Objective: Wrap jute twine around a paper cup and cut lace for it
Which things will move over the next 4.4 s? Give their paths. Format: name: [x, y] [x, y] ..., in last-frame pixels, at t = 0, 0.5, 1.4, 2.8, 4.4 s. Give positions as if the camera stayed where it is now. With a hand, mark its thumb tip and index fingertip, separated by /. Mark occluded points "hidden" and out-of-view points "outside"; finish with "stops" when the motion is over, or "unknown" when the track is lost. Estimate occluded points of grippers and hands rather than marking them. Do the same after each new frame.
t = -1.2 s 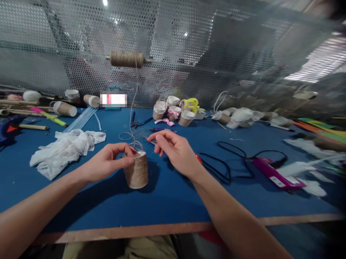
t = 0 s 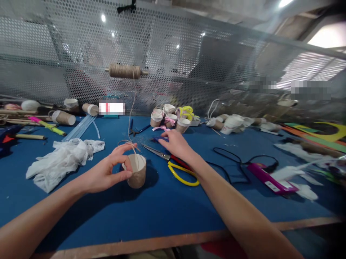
blue hot glue gun: [161, 140] [161, 140] [165, 140] [172, 166] hidden
left hand: [133, 170]/[128, 174] [133, 174]/[129, 178] [131, 166]/[127, 169] [131, 159]/[125, 161] [130, 159]/[125, 161]
right hand: [156, 141]/[157, 139] [138, 122]/[139, 124] [165, 140]/[165, 138] [168, 174]/[156, 175] unknown

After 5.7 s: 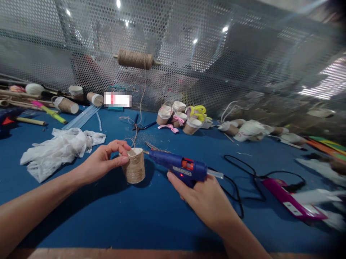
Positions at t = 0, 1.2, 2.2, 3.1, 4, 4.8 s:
blue hot glue gun: [181, 166] [180, 165] [180, 164] [179, 165] [180, 166] [180, 148]
right hand: [172, 175]/[167, 177] [167, 172]/[172, 185] [168, 171]/[180, 190] [167, 173]/[179, 194] [168, 173]/[183, 195] [168, 153]/[174, 166]

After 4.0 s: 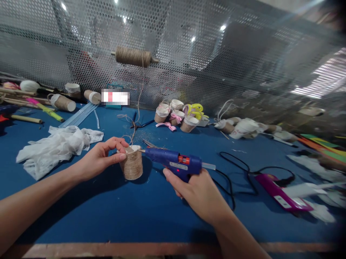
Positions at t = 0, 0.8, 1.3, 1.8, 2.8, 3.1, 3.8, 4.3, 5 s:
twine-wrapped paper cup: [132, 163] [131, 166] [128, 183] [124, 187] [120, 183] [121, 184] [122, 188] [121, 191] [128, 178]
blue hot glue gun: [177, 162] [177, 144] [162, 131] [163, 139] stops
left hand: [127, 155]/[124, 156] [125, 156]/[122, 157] [119, 166]/[116, 167] [121, 172]/[118, 173] [122, 167]/[120, 167] [123, 167]/[119, 166] [118, 168]/[117, 170] [115, 170]/[114, 170] [117, 144]/[126, 138]
right hand: [165, 169]/[180, 189] [166, 150]/[172, 162] [161, 135]/[163, 133] [126, 143]/[129, 157] [139, 165]/[142, 173] [139, 166]/[144, 175] [143, 167]/[146, 174] [142, 168]/[137, 167] [146, 163]/[143, 167]

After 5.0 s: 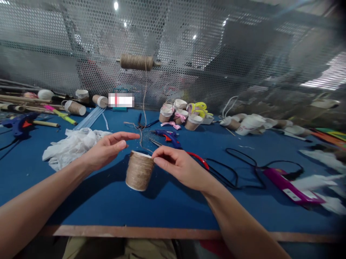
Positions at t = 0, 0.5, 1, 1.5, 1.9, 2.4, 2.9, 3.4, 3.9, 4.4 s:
twine-wrapped paper cup: [139, 171] [141, 162] [140, 163] [138, 169] [138, 170] [136, 170] [135, 169] [139, 174] [139, 160] [139, 159]
left hand: [129, 142]/[136, 137] [115, 124]/[112, 138] [125, 136]/[126, 135] [146, 169]/[143, 162] [141, 167]/[139, 167] [138, 164]/[137, 166] [138, 160]/[136, 163] [137, 158]/[134, 163] [139, 161]/[139, 164] [141, 162]/[141, 147]
right hand: [154, 158]/[152, 162] [152, 160]/[148, 165] [152, 155]/[150, 159] [149, 162]/[146, 168] [146, 163]/[143, 168] [147, 163]/[143, 164] [147, 158]/[141, 155] [157, 147]/[151, 146] [148, 163]/[144, 159] [147, 161]/[148, 164]

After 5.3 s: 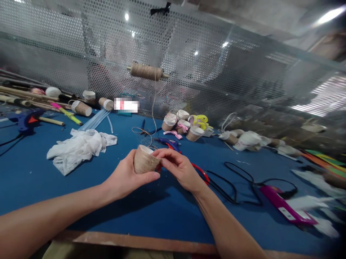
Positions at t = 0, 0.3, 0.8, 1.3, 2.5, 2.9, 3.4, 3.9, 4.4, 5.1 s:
twine-wrapped paper cup: [146, 160] [150, 162] [165, 185] [168, 193] [162, 191] [164, 190] [156, 179] [146, 169] [146, 169] [139, 160]
scissors with red and yellow handles: [199, 171] [199, 171] [199, 171] [199, 171] [199, 171] [199, 171] [199, 171] [199, 171] [199, 171] [181, 166]
left hand: [159, 173]/[148, 156] [160, 175]/[151, 159] [153, 169]/[154, 166] [153, 172]/[149, 187] [151, 165]/[145, 182] [151, 167]/[149, 178] [148, 156]/[151, 158] [156, 173]/[147, 153] [156, 176]/[146, 151] [146, 162]/[140, 147]
right hand: [161, 159]/[158, 161] [167, 159]/[165, 161] [171, 162]/[171, 166] [169, 165]/[170, 169] [167, 166]/[165, 168] [169, 165]/[168, 168] [167, 162]/[166, 163] [159, 161]/[154, 160] [160, 158]/[158, 160] [185, 176]/[180, 162]

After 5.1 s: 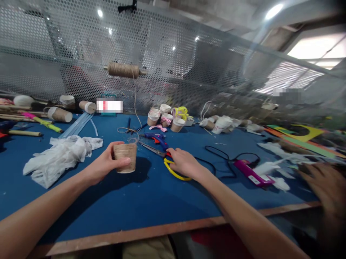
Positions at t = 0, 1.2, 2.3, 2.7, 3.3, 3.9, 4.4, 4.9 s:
twine-wrapped paper cup: [125, 158] [117, 147] [124, 158] [125, 160] [126, 161] [127, 162] [126, 158] [129, 161]
scissors with red and yellow handles: [167, 157] [162, 160] [158, 162] [157, 163] [158, 161] [159, 161] [160, 159] [159, 168]
left hand: [131, 158]/[125, 146] [119, 144]/[126, 140] [133, 159]/[130, 149] [136, 160]/[131, 153] [136, 160]/[130, 154] [137, 160]/[131, 155] [135, 159]/[129, 151] [139, 169]/[132, 149]
right hand: [172, 165]/[167, 153] [152, 165]/[154, 154] [150, 174]/[151, 156] [148, 173]/[150, 155] [149, 172]/[153, 154] [149, 170]/[154, 157] [152, 164]/[155, 156] [146, 156]/[144, 155]

